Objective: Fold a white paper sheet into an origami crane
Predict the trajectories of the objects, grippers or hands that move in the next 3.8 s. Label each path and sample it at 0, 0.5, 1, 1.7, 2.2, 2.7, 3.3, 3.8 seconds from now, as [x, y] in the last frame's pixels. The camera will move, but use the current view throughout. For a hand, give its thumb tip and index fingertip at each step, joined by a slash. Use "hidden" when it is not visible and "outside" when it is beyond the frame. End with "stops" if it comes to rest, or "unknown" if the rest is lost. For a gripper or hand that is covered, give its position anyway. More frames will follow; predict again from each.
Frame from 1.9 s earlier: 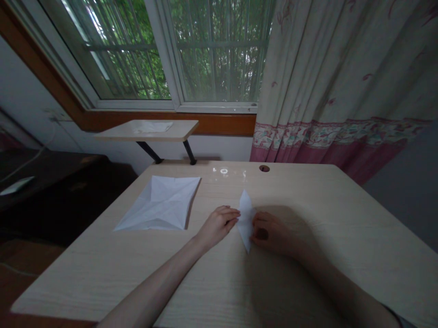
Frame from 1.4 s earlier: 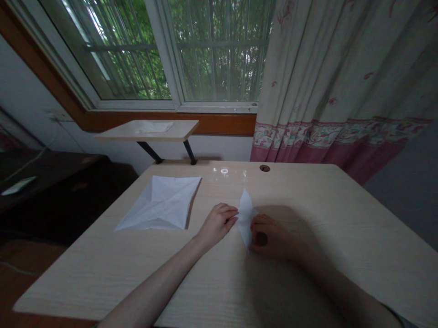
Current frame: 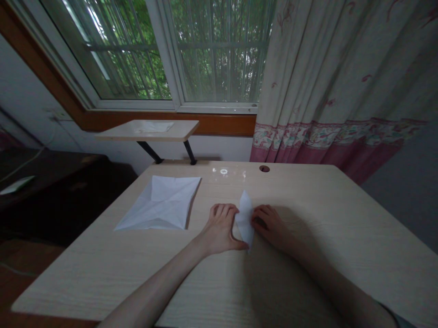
left hand: [247, 250]/[241, 214] [248, 236]/[242, 213] [234, 225]/[241, 213] [233, 227]/[241, 214] [235, 223]/[242, 211] [234, 215]/[234, 201] [235, 217]/[238, 214] [248, 246]/[239, 219]
right hand: [254, 222]/[253, 222] [254, 223]/[247, 214] [250, 235]/[245, 213] [250, 235]/[245, 215] [254, 223]/[247, 214] [258, 217]/[251, 205] [258, 219]/[245, 208] [257, 223]/[243, 213]

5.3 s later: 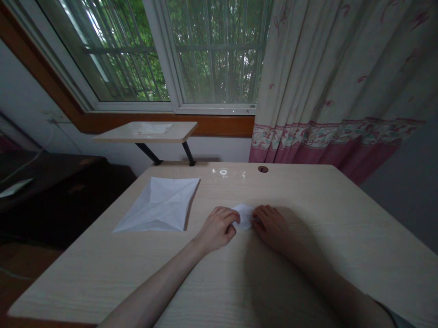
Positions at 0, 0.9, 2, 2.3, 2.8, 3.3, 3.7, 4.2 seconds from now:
left hand: [230, 227]/[241, 224] [238, 223]/[241, 224] [243, 225]/[239, 227] [244, 224]/[240, 228] [243, 224]/[238, 222] [239, 228]/[237, 224] [238, 227]/[237, 224] [241, 230]/[242, 225]
right hand: [257, 219]/[255, 220] [256, 224]/[252, 224] [253, 221]/[251, 224] [252, 221]/[251, 224] [253, 221]/[253, 222] [258, 220]/[254, 222] [259, 221]/[254, 224] [257, 224]/[243, 217]

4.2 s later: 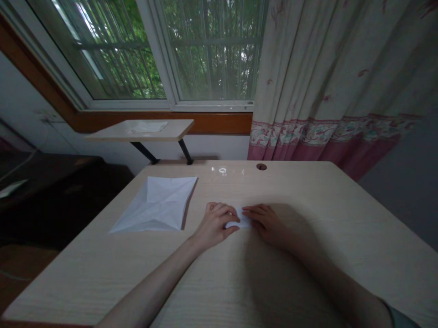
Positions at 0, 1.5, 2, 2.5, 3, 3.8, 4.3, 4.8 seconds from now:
left hand: [239, 228]/[240, 223] [241, 229]/[238, 221] [237, 232]/[239, 220] [230, 228]/[241, 221] [227, 220]/[239, 222] [240, 227]/[241, 227] [239, 225]/[242, 220] [241, 223]/[242, 217]
right hand: [256, 222]/[241, 215] [255, 225]/[243, 221] [255, 225]/[242, 221] [258, 222]/[245, 218] [255, 222]/[245, 221] [252, 224]/[249, 228] [251, 221]/[250, 223] [252, 219]/[250, 223]

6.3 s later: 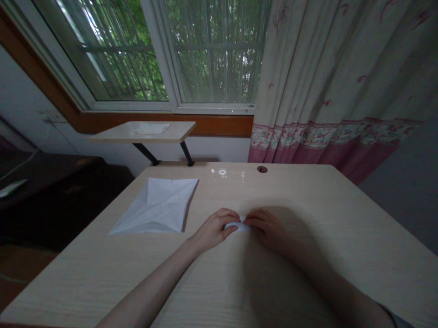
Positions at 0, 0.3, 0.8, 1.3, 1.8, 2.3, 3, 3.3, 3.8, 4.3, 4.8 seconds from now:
left hand: [239, 227]/[244, 224] [237, 228]/[244, 226] [237, 229]/[243, 228] [239, 228]/[243, 228] [238, 221]/[243, 222] [237, 218]/[242, 217] [237, 223]/[232, 217] [237, 222]/[233, 218] [236, 219]/[233, 219] [237, 221]/[239, 217] [239, 227]/[240, 227]
right hand: [257, 227]/[243, 226] [258, 229]/[241, 225] [256, 229]/[241, 227] [257, 231]/[242, 227] [252, 223]/[244, 224] [253, 219]/[247, 221] [256, 219]/[254, 222] [256, 219]/[254, 221] [256, 220]/[251, 223] [257, 219]/[250, 221] [256, 227]/[247, 226]

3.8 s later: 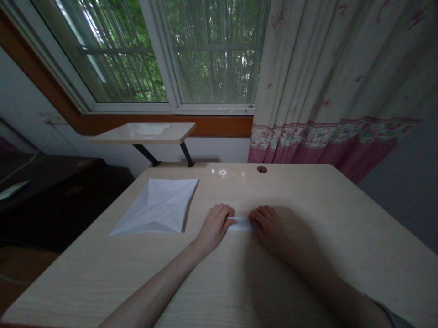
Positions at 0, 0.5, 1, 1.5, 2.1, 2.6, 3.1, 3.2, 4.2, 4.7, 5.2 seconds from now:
left hand: [236, 219]/[233, 220] [237, 221]/[239, 217] [239, 227]/[240, 227] [239, 228]/[240, 226] [238, 228]/[240, 225] [241, 229]/[241, 219] [239, 230]/[239, 220] [240, 230]/[239, 219] [241, 229]/[238, 215] [234, 223]/[240, 212] [231, 224]/[240, 210]
right hand: [256, 220]/[251, 223] [257, 219]/[250, 221] [256, 227]/[247, 226] [254, 229]/[247, 228] [252, 225]/[248, 226] [255, 224]/[244, 224] [257, 223]/[243, 223] [257, 224]/[244, 222] [249, 223]/[243, 220] [256, 223]/[244, 218] [254, 223]/[244, 212]

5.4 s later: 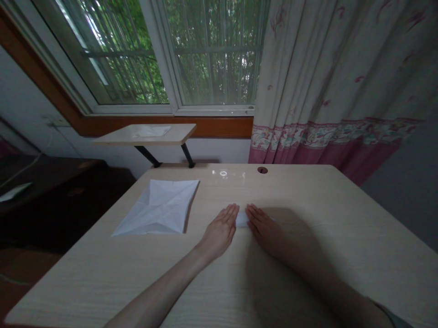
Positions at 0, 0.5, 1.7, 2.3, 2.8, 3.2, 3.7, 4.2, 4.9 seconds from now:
narrow folded white origami paper: [242, 219] [242, 218] [243, 230] [244, 234] stops
left hand: [232, 225]/[240, 209] [239, 225]/[239, 208] [235, 219]/[236, 221] [233, 232]/[242, 222] [234, 235]/[242, 224] [240, 231]/[243, 226] [238, 227]/[237, 205] [239, 226]/[245, 214] [238, 226]/[243, 216]
right hand: [255, 225]/[246, 213] [255, 224]/[246, 212] [255, 231]/[244, 230] [258, 233]/[247, 225] [258, 231]/[248, 226] [258, 229]/[250, 227] [254, 224]/[247, 212] [254, 222]/[245, 207] [254, 222]/[244, 211]

